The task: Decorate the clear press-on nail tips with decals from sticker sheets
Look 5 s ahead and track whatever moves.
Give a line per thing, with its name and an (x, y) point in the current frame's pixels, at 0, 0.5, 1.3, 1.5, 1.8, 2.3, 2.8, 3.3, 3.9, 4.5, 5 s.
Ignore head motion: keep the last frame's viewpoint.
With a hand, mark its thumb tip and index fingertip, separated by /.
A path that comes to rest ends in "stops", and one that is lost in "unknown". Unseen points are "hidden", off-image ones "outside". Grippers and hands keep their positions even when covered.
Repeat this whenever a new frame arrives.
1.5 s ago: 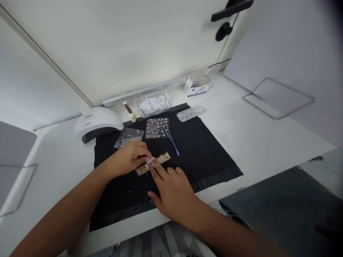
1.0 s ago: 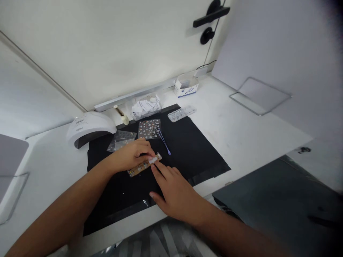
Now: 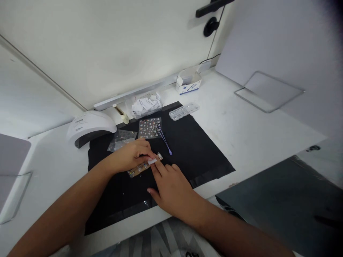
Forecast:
small white wipe: (152, 161) (156, 154) (162, 159) (163, 161) (161, 150) (165, 100) (173, 91) hidden hidden hidden hidden
clear sticker sheet with yellow and blue decals: (119, 143) (119, 143) (119, 143) (119, 143) (119, 143) (119, 143) (119, 143) (119, 143) (119, 143) (126, 154) (118, 152)
left hand: (152, 157)/(154, 160) (157, 150)/(158, 154) (162, 156)/(164, 159) (163, 158)/(164, 161) (160, 148)/(161, 152) (170, 99)/(170, 103) (176, 92)/(175, 87) (125, 128)/(116, 140) (115, 155)/(108, 157) (127, 160)/(123, 144) (116, 156)/(119, 148)
right hand: (150, 188)/(151, 163) (159, 190)/(157, 170) (159, 184)/(159, 160) (159, 185)/(158, 161) (159, 185)/(158, 160) (162, 197)/(165, 182) (155, 182)/(159, 180) (171, 190)/(171, 185) (168, 146)/(169, 141) (168, 132)/(158, 135) (167, 132)/(166, 137)

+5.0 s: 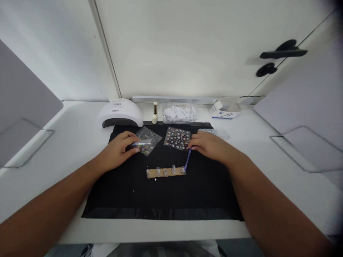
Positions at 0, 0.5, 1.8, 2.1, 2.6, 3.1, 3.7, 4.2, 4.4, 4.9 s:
purple tweezers: (189, 156) (229, 120) (215, 168) (213, 176) (201, 184) (206, 184) (204, 181) (204, 181) (202, 180) (196, 176)
clear sticker sheet with yellow and blue decals: (144, 144) (140, 145) (163, 169) (163, 178) (159, 188) (162, 192) (159, 186) (158, 181) stops
left hand: (138, 148)/(141, 141) (137, 149)/(138, 132) (149, 169)/(149, 162) (150, 175)/(143, 147) (151, 181)/(157, 175) (151, 182)/(155, 174) (153, 181)/(157, 175) (152, 178)/(157, 177) stops
right hand: (192, 145)/(189, 150) (218, 130)/(218, 129) (207, 175)/(188, 171) (202, 183)/(184, 177) (190, 194)/(173, 193) (192, 189)/(176, 186) (193, 185)/(177, 180) (188, 184)/(174, 180) (187, 184)/(172, 178) (185, 179)/(171, 176)

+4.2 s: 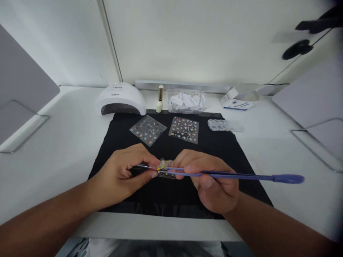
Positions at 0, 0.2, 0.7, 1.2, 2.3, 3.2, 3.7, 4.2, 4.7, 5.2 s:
purple tweezers: (232, 176) (229, 174) (219, 168) (219, 168) (217, 163) (218, 149) (258, 143) (250, 156) (243, 158) (243, 160)
clear sticker sheet with yellow and blue decals: (166, 172) (165, 171) (167, 174) (167, 176) (169, 176) (151, 149) (134, 139) stops
tan holder strip with clear nail tips: (171, 164) (171, 164) (171, 164) (171, 164) (171, 164) (171, 164) (171, 164) (184, 164) (179, 165) (182, 166)
tiny yellow decal: hidden hidden hidden (160, 171) (161, 172) (167, 162) (185, 150) (199, 162) (193, 161) (193, 161)
left hand: (155, 170)/(161, 168) (155, 170)/(159, 169) (154, 169)/(161, 170) (155, 171)/(161, 171) (155, 173)/(161, 173) (147, 148)/(142, 138) (134, 133)/(128, 132) (189, 158)/(184, 147) (191, 168)/(189, 160) (192, 167)/(190, 164)
right hand: (203, 178)/(186, 173) (201, 178)/(183, 170) (200, 172)/(181, 167) (200, 175)/(182, 172) (199, 167)/(183, 162) (207, 146)/(208, 149) (230, 143)/(246, 144) (233, 153)/(240, 153) (221, 157)/(224, 154) (221, 159)/(223, 154)

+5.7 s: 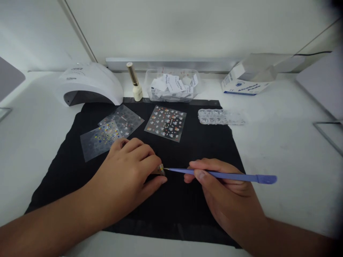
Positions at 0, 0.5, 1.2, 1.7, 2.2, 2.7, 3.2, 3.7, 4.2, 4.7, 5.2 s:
purple tweezers: (221, 175) (221, 175) (219, 174) (227, 160) (229, 157) (257, 150) (269, 142) (235, 147) (198, 161) (200, 198) (200, 198)
tan holder strip with clear nail tips: (159, 170) (159, 170) hidden hidden (161, 171) (158, 169) (153, 168) (146, 173) (152, 167) (155, 166) (160, 166)
left hand: (163, 173)/(160, 169) (164, 173)/(159, 169) (161, 174)/(164, 173) (155, 168)/(166, 172) (150, 165)/(166, 172) (166, 175)/(162, 167) (160, 173)/(165, 157) (148, 154)/(146, 148) (162, 173)/(156, 163) (164, 170)/(156, 166) (161, 170)/(155, 170)
right hand: (195, 170)/(193, 164) (195, 170)/(194, 164) (193, 170)/(193, 163) (206, 153)/(208, 152) (210, 150)/(212, 149) (227, 138)/(235, 139) (236, 131)/(242, 130) (209, 141)/(205, 139) (196, 152)/(184, 150) (177, 161)/(175, 162) (167, 167)/(168, 167)

